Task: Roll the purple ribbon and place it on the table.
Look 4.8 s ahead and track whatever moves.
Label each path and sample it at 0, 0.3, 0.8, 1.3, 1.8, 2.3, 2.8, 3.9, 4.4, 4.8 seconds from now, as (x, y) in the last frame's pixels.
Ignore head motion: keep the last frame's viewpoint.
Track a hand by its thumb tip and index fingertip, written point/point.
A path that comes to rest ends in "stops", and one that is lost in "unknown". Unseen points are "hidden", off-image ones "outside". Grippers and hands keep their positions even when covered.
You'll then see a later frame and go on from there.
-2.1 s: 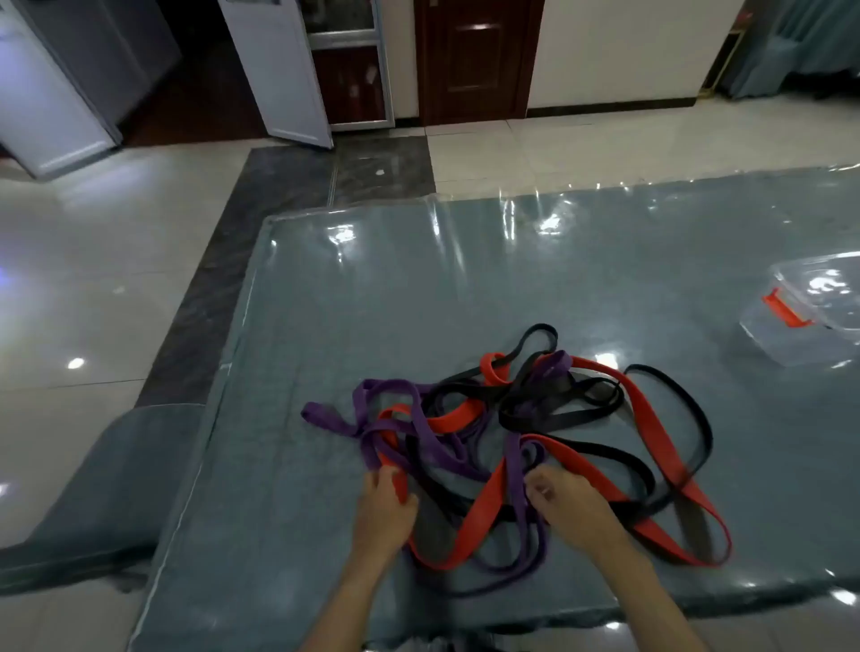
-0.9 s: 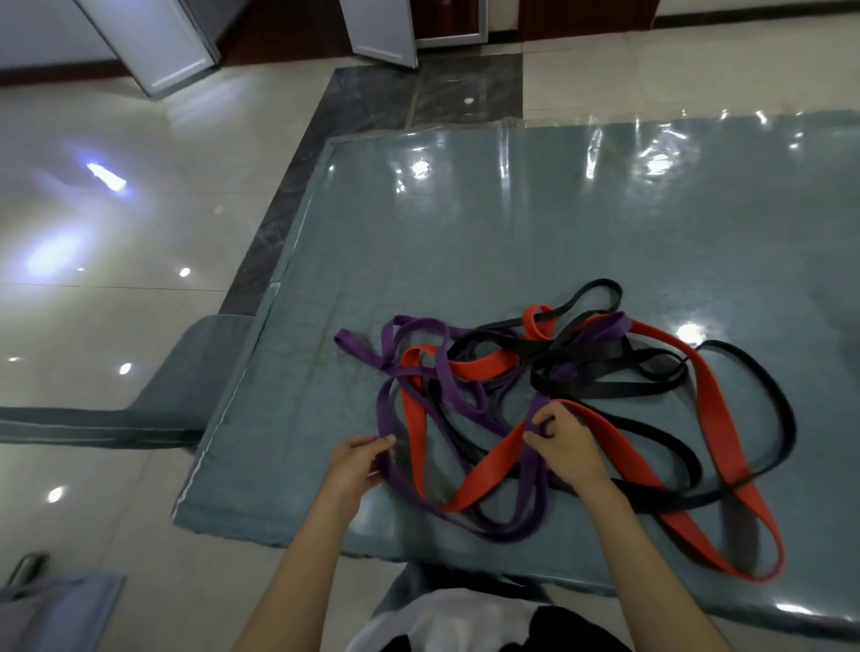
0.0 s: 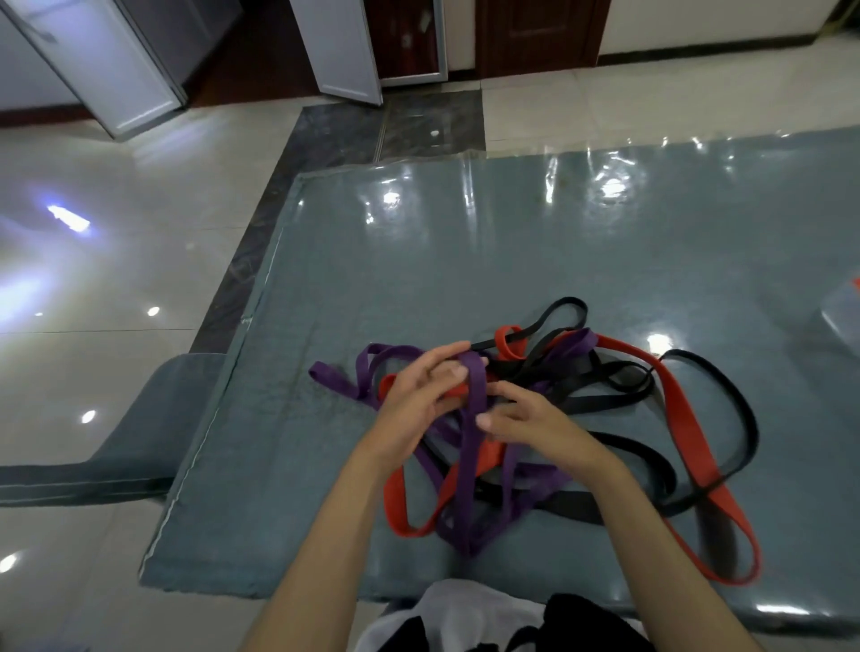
purple ribbon: (473, 430) (534, 432) (555, 415) (539, 368) (506, 346) (497, 335) (533, 347) (558, 315) (529, 281) (514, 323)
left hand: (461, 371)/(467, 350) (458, 389)/(456, 361) (537, 483)/(548, 445) (488, 401)/(474, 358) (413, 344)/(389, 335) (412, 305)/(425, 327) (531, 333)/(534, 323) (574, 368)/(532, 326) (503, 303)/(512, 326) (518, 281)/(531, 302)
right hand: (475, 417)/(466, 399) (537, 368)/(533, 356) (553, 336)/(547, 308) (545, 370)/(536, 316) (543, 345)/(540, 322) (549, 359)/(557, 354) (525, 359)/(518, 346) (594, 274)/(556, 277) (597, 265)/(587, 264) (497, 344)/(487, 325)

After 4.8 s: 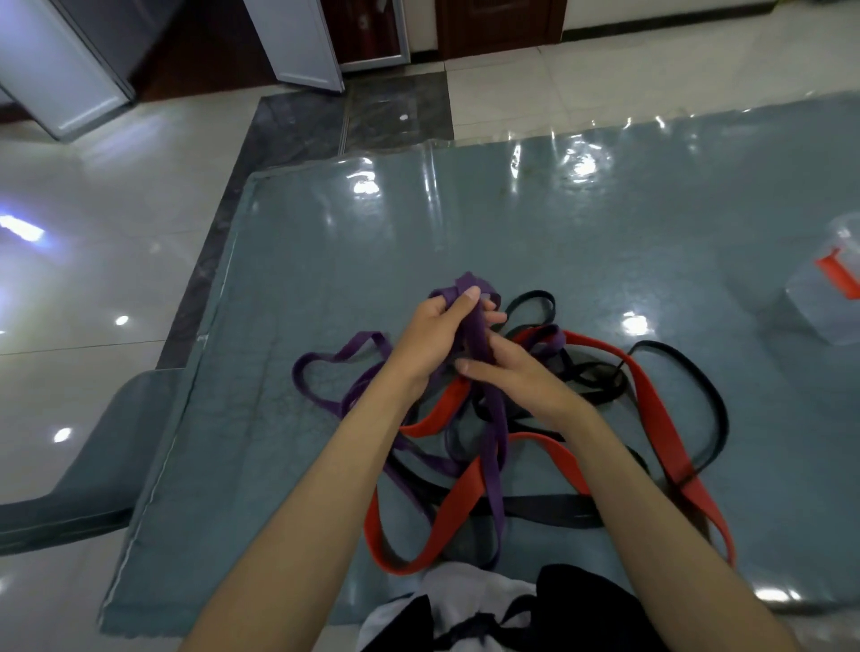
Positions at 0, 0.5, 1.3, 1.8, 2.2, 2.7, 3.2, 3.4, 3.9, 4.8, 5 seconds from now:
purple ribbon: (357, 383) (357, 383) (414, 380) (416, 394) (420, 409) (397, 444) (397, 447) (395, 445) (415, 433) (416, 443) (415, 446)
purple ribbon: (473, 336) (518, 362) (530, 356) (540, 354) (546, 348) (554, 356) (561, 338) (567, 337) (572, 351) (556, 349) (556, 349)
left hand: (473, 292)/(490, 312) (373, 365)/(371, 365) (369, 383)/(354, 381) (382, 369)/(368, 418) (387, 392)/(356, 417) (315, 403)/(311, 431) (301, 414)/(291, 409) (294, 417)/(283, 400) (365, 421)/(370, 408) (318, 417)/(300, 423) (312, 438)/(303, 451)
right hand: (456, 360)/(446, 339) (520, 341)/(515, 340) (547, 334)/(540, 330) (521, 375)/(529, 361) (544, 375)/(546, 368) (577, 325)/(573, 333) (562, 359)/(572, 321) (566, 342)/(593, 318) (580, 386)/(591, 376) (521, 443)/(520, 426) (523, 424)/(522, 415)

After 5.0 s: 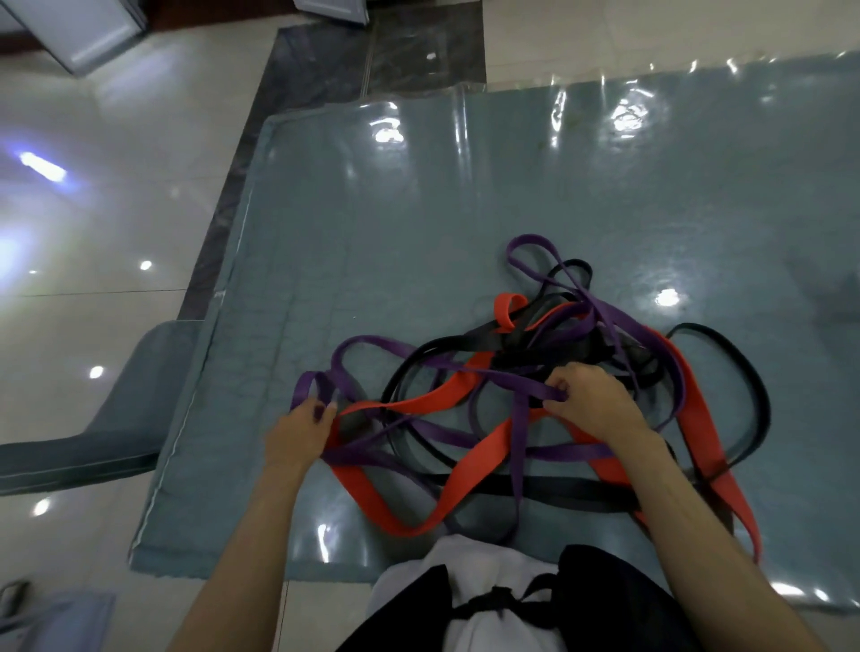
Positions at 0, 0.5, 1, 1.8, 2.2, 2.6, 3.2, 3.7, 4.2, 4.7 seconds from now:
purple ribbon: (437, 423) (432, 424) (438, 440) (441, 457) (448, 453) (451, 451) (406, 463) (412, 477) (412, 477) (397, 495)
red ribbon: (511, 428) (511, 428) (511, 428) (511, 428) (511, 428) (511, 428) (511, 428) (441, 473) (484, 431) (475, 402)
left hand: (330, 404)/(321, 415) (374, 444)/(342, 442) (354, 473)/(345, 450) (363, 482)/(335, 494) (411, 450)/(384, 448) (417, 455)/(419, 446) (369, 525)/(347, 491) (351, 465)/(338, 426) (503, 378)/(488, 347) (384, 440)/(374, 424)
right hand: (549, 405)/(549, 395) (543, 412)/(537, 413) (538, 414)/(529, 400) (565, 466)/(564, 460) (560, 489)/(561, 469) (559, 498)/(574, 457) (484, 534)/(453, 485) (490, 506)/(471, 485) (496, 444)/(535, 337) (477, 406)/(490, 407)

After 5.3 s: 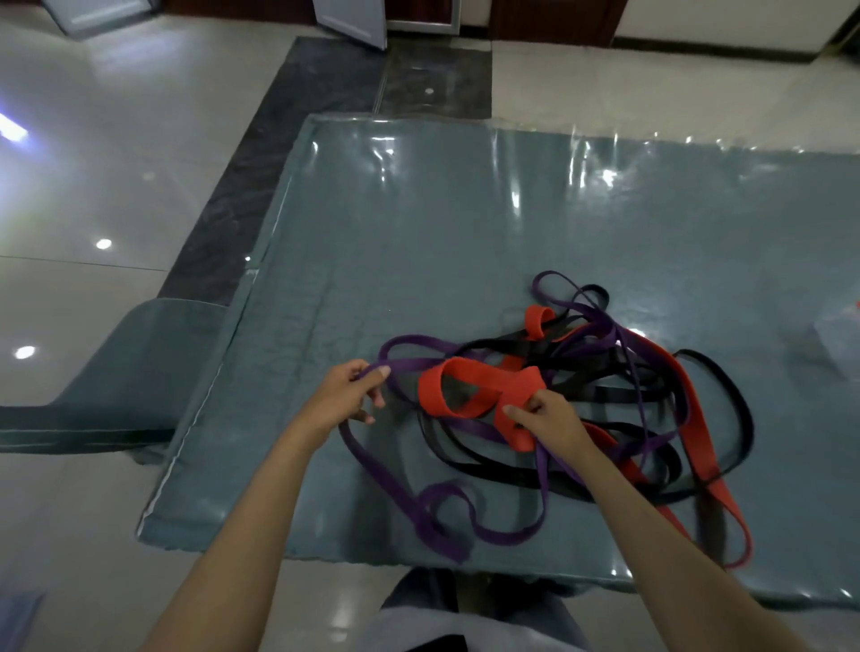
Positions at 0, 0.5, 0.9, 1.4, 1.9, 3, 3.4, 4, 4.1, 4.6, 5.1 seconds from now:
purple ribbon: (396, 477) (427, 445) (435, 398) (435, 382) (498, 397) (457, 373) (451, 377) (450, 373) (448, 357) (409, 364) (388, 366)
red ribbon: (497, 393) (476, 411) (485, 434) stops
left hand: (385, 369)/(381, 384) (442, 365)/(450, 348) (452, 313)/(477, 329) (446, 285)/(451, 298) (514, 341)/(511, 337) (431, 342)/(411, 349) (454, 389)/(441, 390) (446, 350)/(431, 356) (434, 344)/(423, 349) (387, 356)/(362, 353) (389, 314)/(369, 312)
right hand: (503, 412)/(523, 419) (467, 466)/(456, 437) (475, 536)/(463, 473) (514, 529)/(511, 526) (581, 381)/(561, 372) (555, 375)/(567, 390) (555, 327)/(558, 327) (552, 382)/(542, 362) (571, 362)/(567, 339) (601, 329)/(619, 347) (532, 384)/(530, 397)

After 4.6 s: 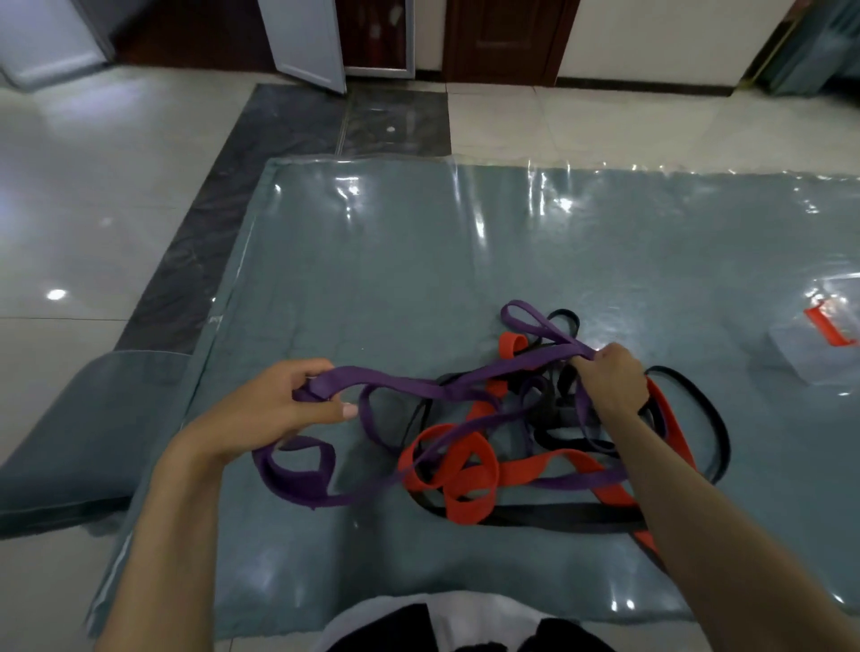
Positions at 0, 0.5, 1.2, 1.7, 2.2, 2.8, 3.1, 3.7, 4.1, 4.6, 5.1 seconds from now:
purple ribbon: (383, 410) (362, 414) (378, 402) (376, 400) (435, 349) (470, 383) (488, 383) (458, 379) (442, 367) (416, 334) (463, 312)
left hand: (358, 406)/(333, 404) (358, 363)/(337, 362) (401, 350)/(389, 348) (392, 342)/(385, 341) (424, 321)/(399, 330) (481, 374)/(462, 356) (535, 390)/(504, 336) (465, 342)/(454, 331) (444, 323)/(431, 324) (425, 295)/(408, 290) (481, 299)/(466, 280)
right hand: (574, 355)/(594, 372) (512, 416)/(511, 430) (472, 456)/(464, 418) (475, 434)/(461, 418) (502, 326)/(504, 295) (530, 331)/(534, 316) (514, 358)/(503, 309) (527, 387)/(518, 362) (479, 390)/(482, 369) (527, 352)/(520, 394) (448, 345)/(488, 241)

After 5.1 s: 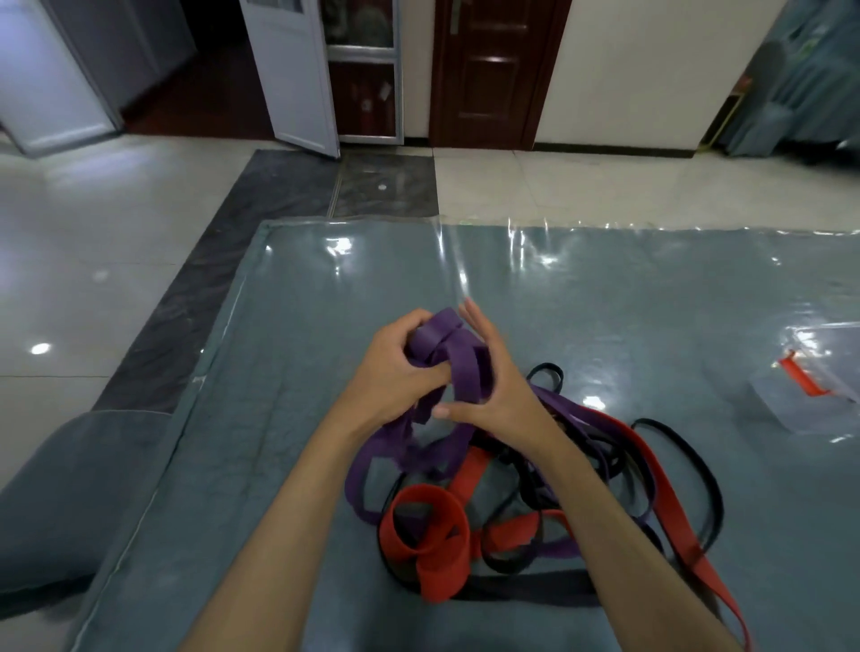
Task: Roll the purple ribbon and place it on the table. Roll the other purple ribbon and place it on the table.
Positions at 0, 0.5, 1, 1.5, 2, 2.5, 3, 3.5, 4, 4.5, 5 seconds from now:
purple ribbon: (441, 376) (517, 427) (699, 492) outside (842, 475) outside outside outside outside stops
purple ribbon: (578, 417) (578, 417) (578, 417) (578, 417) (578, 417) (578, 417) (578, 417) (578, 417) (578, 417) (578, 417) (531, 456)
left hand: (457, 364)/(443, 345) (569, 411)/(545, 384) (770, 462)/(781, 444) outside outside outside outside outside (789, 517)/(762, 499) (621, 560)/(599, 517) (617, 575)/(604, 549)
right hand: (426, 411)/(463, 307) (491, 451)/(510, 394) (724, 490)/(727, 439) outside outside outside outside outside (859, 528)/(820, 489) (740, 558)/(718, 540) (663, 524)/(646, 493)

